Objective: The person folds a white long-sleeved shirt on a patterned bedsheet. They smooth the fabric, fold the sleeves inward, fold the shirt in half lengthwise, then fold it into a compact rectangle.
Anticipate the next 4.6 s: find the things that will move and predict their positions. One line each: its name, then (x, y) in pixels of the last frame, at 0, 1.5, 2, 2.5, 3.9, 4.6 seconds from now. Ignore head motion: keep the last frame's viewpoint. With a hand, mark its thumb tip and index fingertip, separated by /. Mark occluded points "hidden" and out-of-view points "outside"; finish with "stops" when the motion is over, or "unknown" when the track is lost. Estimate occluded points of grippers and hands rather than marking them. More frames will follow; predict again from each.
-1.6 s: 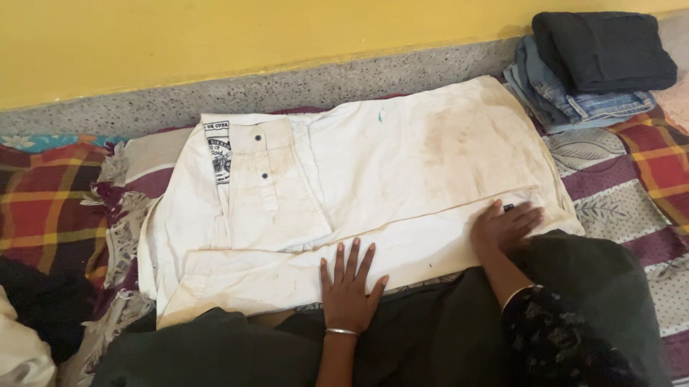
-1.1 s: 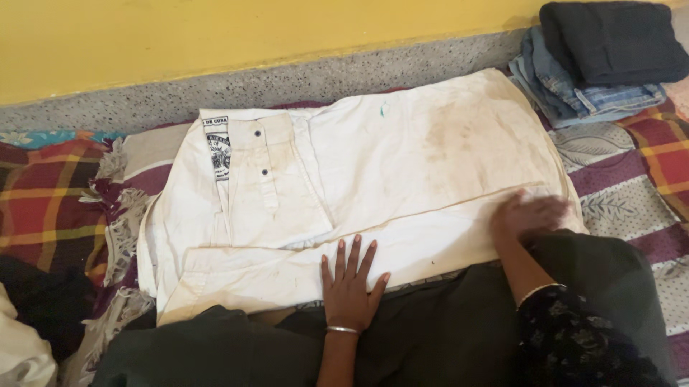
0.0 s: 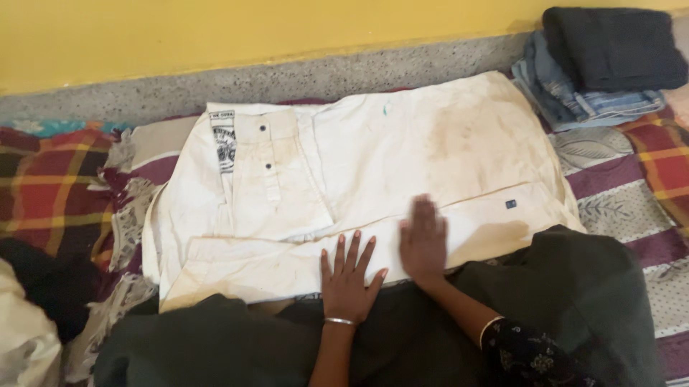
white long-sleeved shirt: (363, 196) (352, 200) (346, 198) (345, 198) (357, 200) (370, 195)
left hand: (383, 271)/(372, 238) (380, 277)/(367, 243) (379, 278)/(367, 245) (379, 277)/(365, 244) (291, 250)/(259, 242) (258, 256)/(196, 250)
right hand: (403, 225)/(421, 200) (529, 205)/(543, 197) (541, 186)/(542, 187) (503, 198)/(513, 203) (419, 252)/(403, 212) (429, 241)/(424, 187)

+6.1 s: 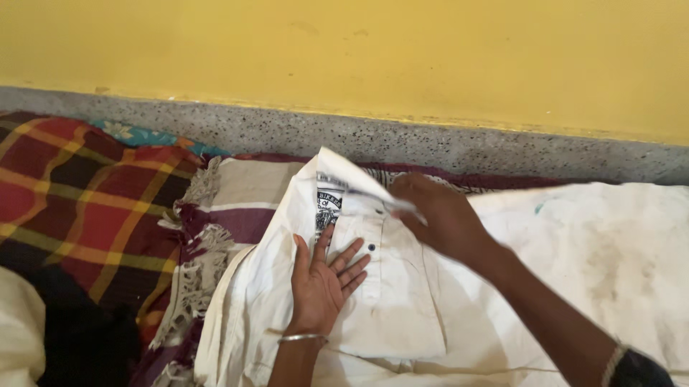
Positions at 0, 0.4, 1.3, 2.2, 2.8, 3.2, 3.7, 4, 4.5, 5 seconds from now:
white long-sleeved shirt: (452, 296) (463, 327) (480, 325) (471, 334) (462, 328) (470, 342) (477, 354) (479, 349) (480, 349) (480, 356)
left hand: (295, 240)/(334, 226) (280, 230)/(326, 230) (275, 218)/(271, 232) (304, 232)/(292, 199) (341, 250)/(331, 212) (344, 252)/(330, 214) (339, 297)/(350, 248) (335, 284)/(347, 258) (355, 292)/(356, 255) (353, 276)/(345, 234)
right hand: (397, 218)/(393, 195) (402, 309)/(366, 287) (404, 311)/(393, 270) (398, 281)/(433, 243) (359, 274)/(379, 238) (410, 268)/(452, 242) (397, 306)/(402, 250) (392, 289)/(384, 255) (387, 311)/(369, 276) (367, 304)/(371, 263)

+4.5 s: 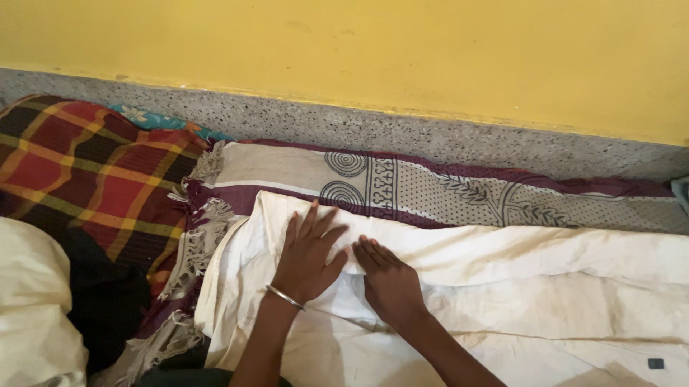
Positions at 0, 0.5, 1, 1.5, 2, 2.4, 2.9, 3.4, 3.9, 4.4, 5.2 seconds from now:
white long-sleeved shirt: (452, 306) (451, 312) (450, 311) (428, 299) (425, 318) (437, 315) (433, 303) (442, 297) (431, 306) (425, 309) (446, 311)
left hand: (345, 256)/(347, 225) (344, 243)/(338, 206) (344, 237)/(336, 204) (411, 259)/(414, 224) (402, 262)/(409, 228) (401, 259)/(409, 226) (400, 257)/(407, 224) (401, 258)/(407, 225) (402, 259)/(405, 225) (401, 261)/(403, 225) (405, 264)/(401, 226)
right hand: (374, 276)/(358, 245) (356, 268)/(360, 233) (394, 249)/(425, 222) (502, 297)/(500, 260) (643, 285)/(650, 291) (679, 290)/(669, 281) (684, 310)/outside (673, 282)/(668, 258) (682, 295)/outside (665, 296)/outside (414, 252)/(434, 223)

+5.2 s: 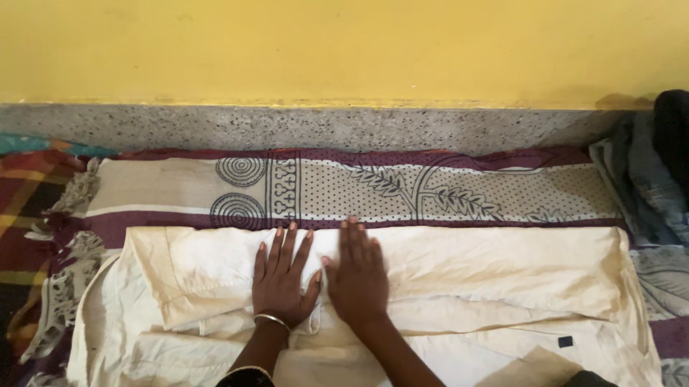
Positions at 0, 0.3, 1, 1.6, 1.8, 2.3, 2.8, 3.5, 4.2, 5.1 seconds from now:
left hand: (317, 272)/(308, 232) (318, 269)/(309, 229) (343, 267)/(327, 230) (455, 274)/(449, 238) stops
right hand: (326, 258)/(347, 223) (408, 245)/(440, 215) (553, 248)/(574, 219) (604, 237)/(623, 240) (624, 230)/(649, 233) (631, 233)/(649, 228) (649, 255)/(640, 236) (655, 260)/(661, 252) (654, 242)/(664, 229) (458, 255)/(483, 227)

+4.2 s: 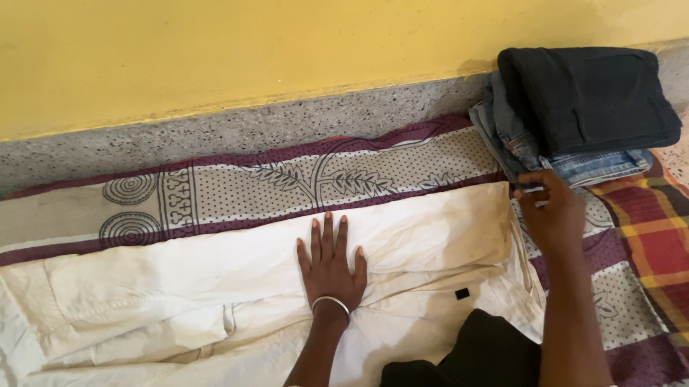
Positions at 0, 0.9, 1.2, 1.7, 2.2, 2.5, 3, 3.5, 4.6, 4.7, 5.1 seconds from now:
white long-sleeved shirt: (264, 304) (267, 311) (265, 310) (263, 311) (258, 309) (261, 299) (261, 302) (241, 314) (180, 336) stops
left hand: (359, 251)/(342, 218) (366, 265)/(338, 219) (366, 255)/(338, 219) (363, 256)/(340, 222) (355, 323)/(345, 283) (356, 341)/(349, 299) (358, 346)/(351, 302) (347, 317)/(344, 285) (218, 307)/(240, 292) (214, 308)/(238, 294) (206, 306)/(224, 289)
right hand: (520, 192)/(525, 180) (363, 235)/(385, 204) (431, 207)/(457, 185) (468, 195)/(483, 169) (442, 270)/(447, 242) (488, 254)/(518, 221) (482, 273)/(480, 243) (415, 275)/(402, 230) (320, 288)/(331, 248) (318, 288)/(331, 247) (327, 269)/(336, 237)

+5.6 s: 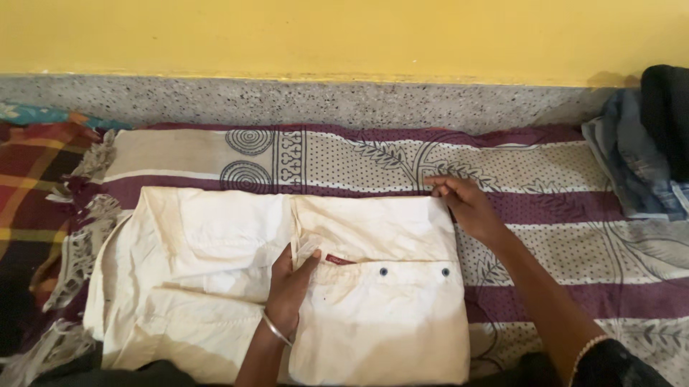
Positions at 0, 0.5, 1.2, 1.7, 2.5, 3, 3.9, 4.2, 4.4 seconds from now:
white long-sleeved shirt: (280, 285) (282, 285) (289, 267) (291, 273) (291, 268) (295, 267) (288, 275) (289, 270) (291, 271)
left hand: (319, 253)/(320, 240) (313, 259)/(302, 241) (311, 311)/(294, 284) (314, 324)/(296, 303) (318, 316)/(298, 304) (318, 323)/(303, 302) (321, 325)/(295, 277) (307, 320)/(291, 284) (300, 317)/(288, 289)
right hand: (441, 193)/(428, 185) (448, 202)/(443, 181) (451, 302)/(463, 270) outside/(506, 358) (499, 354)/(501, 340) (484, 354)/(493, 371) (463, 354)/(457, 321) (471, 362)/(458, 321) (468, 369)/(452, 336)

